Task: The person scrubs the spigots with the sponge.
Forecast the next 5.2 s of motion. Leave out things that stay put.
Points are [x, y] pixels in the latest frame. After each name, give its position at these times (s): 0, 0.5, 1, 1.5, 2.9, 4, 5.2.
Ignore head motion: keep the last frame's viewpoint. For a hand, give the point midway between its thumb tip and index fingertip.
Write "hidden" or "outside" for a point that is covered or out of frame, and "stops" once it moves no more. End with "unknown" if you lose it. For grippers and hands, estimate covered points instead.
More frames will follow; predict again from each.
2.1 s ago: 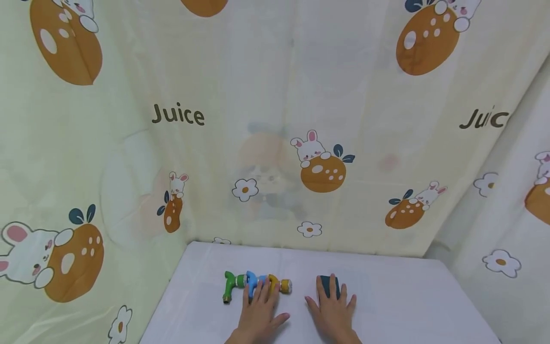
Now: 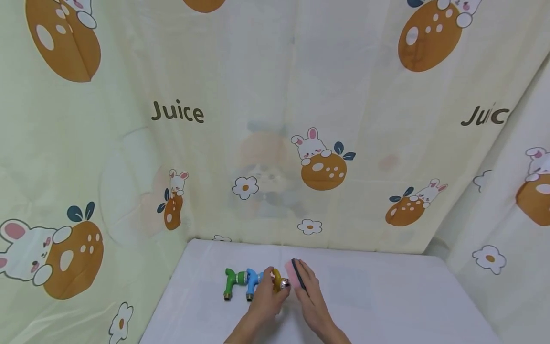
yellow spigot: [278, 281] [282, 282] [283, 290] [281, 291] [278, 276] [279, 282] [288, 294]
right hand: [304, 266] [309, 267] [304, 274] [300, 274] [303, 280] [301, 275] [309, 263]

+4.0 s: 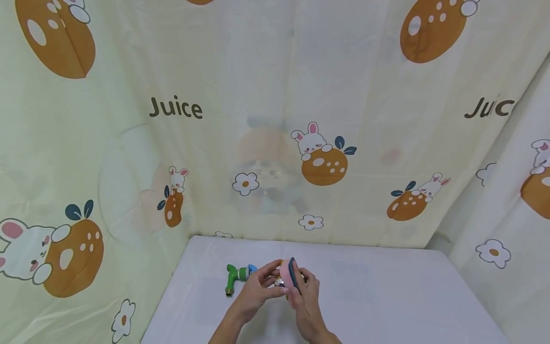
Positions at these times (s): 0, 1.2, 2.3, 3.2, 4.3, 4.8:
yellow spigot: [280, 278] [289, 290] [277, 275] [283, 279] [282, 279] [276, 274]
pink and dark teal sponge: [290, 275] [300, 270] [293, 280] [301, 283] [303, 286] [295, 286]
right hand: [302, 271] [310, 259] [300, 274] [304, 273] [309, 276] [305, 279]

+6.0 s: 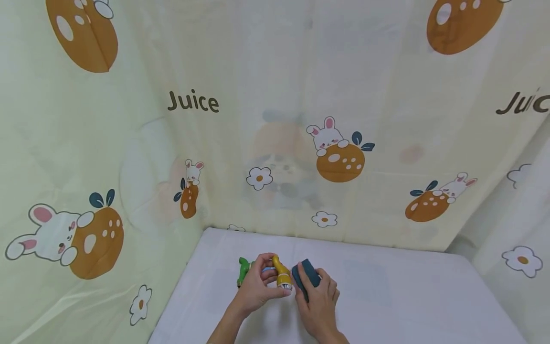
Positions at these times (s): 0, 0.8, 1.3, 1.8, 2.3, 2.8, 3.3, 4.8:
yellow spigot: [283, 274] [305, 270] [304, 265] [284, 297] [278, 280] [287, 286] [293, 288] [286, 271]
pink and dark teal sponge: [306, 276] [290, 282] [293, 280] [292, 279] [299, 275] [308, 270] [309, 268] [304, 279]
left hand: [291, 267] [295, 260] [298, 261] [296, 261] [292, 265] [301, 276] [303, 274] [293, 268]
right hand: [307, 272] [293, 288] [295, 285] [295, 281] [302, 278] [310, 271] [310, 267] [309, 275]

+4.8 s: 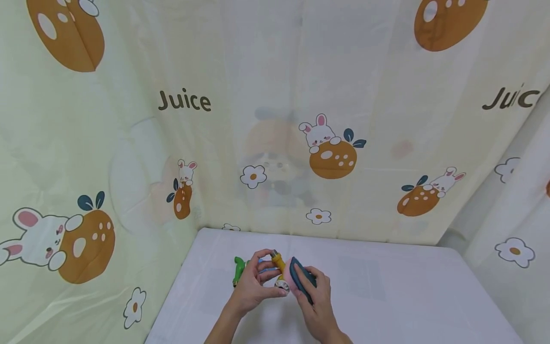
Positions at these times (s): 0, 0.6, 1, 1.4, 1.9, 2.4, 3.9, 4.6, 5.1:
yellow spigot: [281, 269] [285, 274] [286, 273] [277, 268] [271, 276] [270, 284] [281, 283] [286, 292] [276, 280]
left hand: [288, 266] [290, 267] [288, 267] [281, 258] [289, 270] [291, 279] [293, 274] [296, 281] [287, 267]
right hand: [304, 272] [306, 265] [313, 263] [311, 272] [303, 278] [300, 279] [303, 275] [305, 268] [306, 274]

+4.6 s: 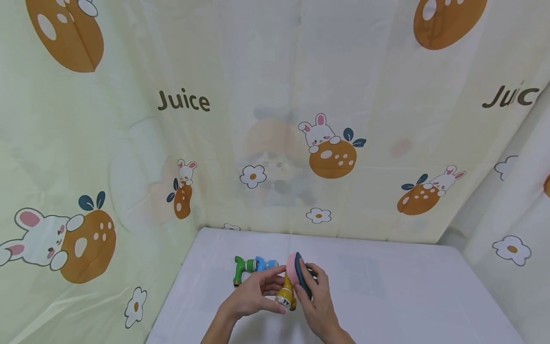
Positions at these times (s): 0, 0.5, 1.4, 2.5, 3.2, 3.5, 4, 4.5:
yellow spigot: [286, 291] [276, 279] [276, 289] [276, 296] [280, 292] [277, 289] [278, 297] [278, 297]
left hand: [297, 281] [287, 266] [293, 278] [297, 278] [299, 284] [295, 277] stops
right hand: [305, 267] [306, 274] [303, 275] [300, 278] [308, 266] [306, 275] [298, 279] [297, 279]

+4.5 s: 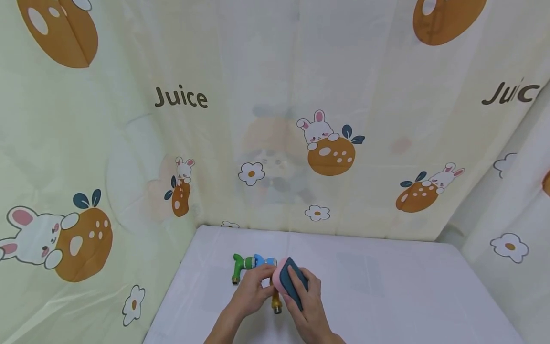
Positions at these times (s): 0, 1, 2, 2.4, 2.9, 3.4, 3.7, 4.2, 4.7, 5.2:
yellow spigot: [276, 295] [275, 295] [280, 295] [266, 303] [262, 310] stops
pink and dark teal sponge: [290, 280] [292, 277] [297, 271] [298, 274] stops
blue spigot: [263, 262] [263, 262] [263, 262] [263, 262] [263, 262] [263, 262] [263, 262] [263, 262] [276, 270] [278, 278]
left hand: [293, 274] [296, 275] [299, 285] [284, 295] [277, 302] [278, 302] [279, 293] [286, 267] [294, 274] [289, 271]
right hand: [295, 277] [297, 271] [305, 259] [306, 264] stops

